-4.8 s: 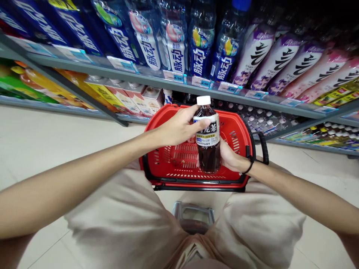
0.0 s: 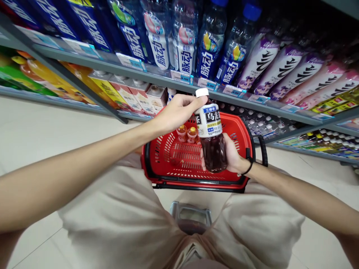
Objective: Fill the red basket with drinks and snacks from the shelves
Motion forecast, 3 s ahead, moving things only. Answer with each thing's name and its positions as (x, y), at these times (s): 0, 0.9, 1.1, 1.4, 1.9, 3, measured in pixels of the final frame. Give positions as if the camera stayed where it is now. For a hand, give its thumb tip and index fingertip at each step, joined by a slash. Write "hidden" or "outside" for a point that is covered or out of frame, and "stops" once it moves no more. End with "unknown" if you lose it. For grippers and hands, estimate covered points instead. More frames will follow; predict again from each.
dark oolong tea bottle with white cap: (210, 132) (203, 129) (202, 126) (202, 126) (203, 122) (200, 132)
right hand: (217, 133)/(198, 146) (210, 138)/(198, 139) (208, 139)/(202, 134) (210, 134)/(202, 135) (216, 127)/(200, 144) (206, 144)/(203, 141)

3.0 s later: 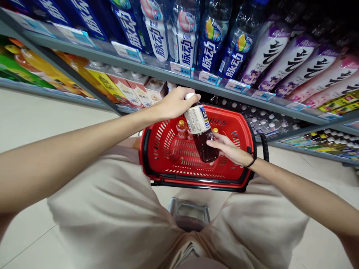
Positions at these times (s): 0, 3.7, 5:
left hand: (199, 97)/(192, 106) outside (218, 147)/(223, 131)

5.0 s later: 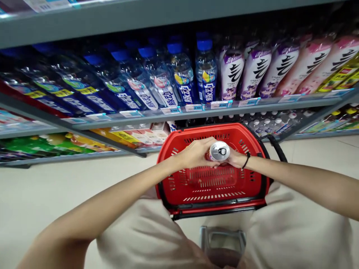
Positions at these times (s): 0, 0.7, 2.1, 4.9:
yellow and black coconut drink can: (218, 152) (206, 139) (209, 163) (215, 165)
left hand: (220, 166)/(220, 149) (213, 145)/(209, 138) (216, 142)/(215, 153) unknown
right hand: (210, 144)/(205, 150) (209, 142)/(208, 149) (206, 182)/(205, 157) (210, 177)/(209, 159)

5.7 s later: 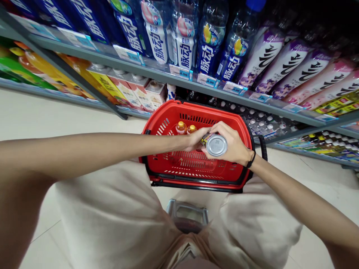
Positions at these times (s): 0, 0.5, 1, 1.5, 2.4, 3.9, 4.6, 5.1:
yellow and black coconut drink can: (214, 143) (221, 126) (216, 117) (212, 124) (208, 126) stops
left hand: (216, 132)/(213, 137) (214, 124)/(218, 136) (208, 98)/(201, 111) (217, 110)/(212, 106) (211, 103)/(209, 105) (213, 106)/(210, 110) (206, 106)/(209, 105) (209, 106)/(208, 102)
right hand: (205, 153)/(211, 137) (218, 123)/(222, 123) (232, 117)/(226, 120) (204, 143)/(205, 130) (207, 135)/(204, 130) (201, 139)/(203, 132) (202, 141)/(206, 129) (201, 137)/(205, 129)

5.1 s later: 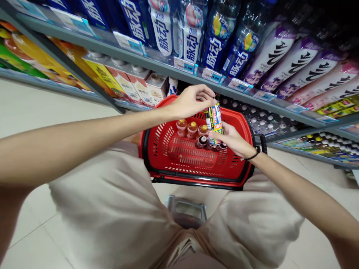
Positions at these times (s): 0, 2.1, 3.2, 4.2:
yellow and black coconut drink can: (214, 123) (214, 125) (213, 118) (216, 111)
right hand: (207, 134)/(209, 126) (223, 121)/(225, 113) (220, 127)/(210, 140) (235, 111)/(225, 130)

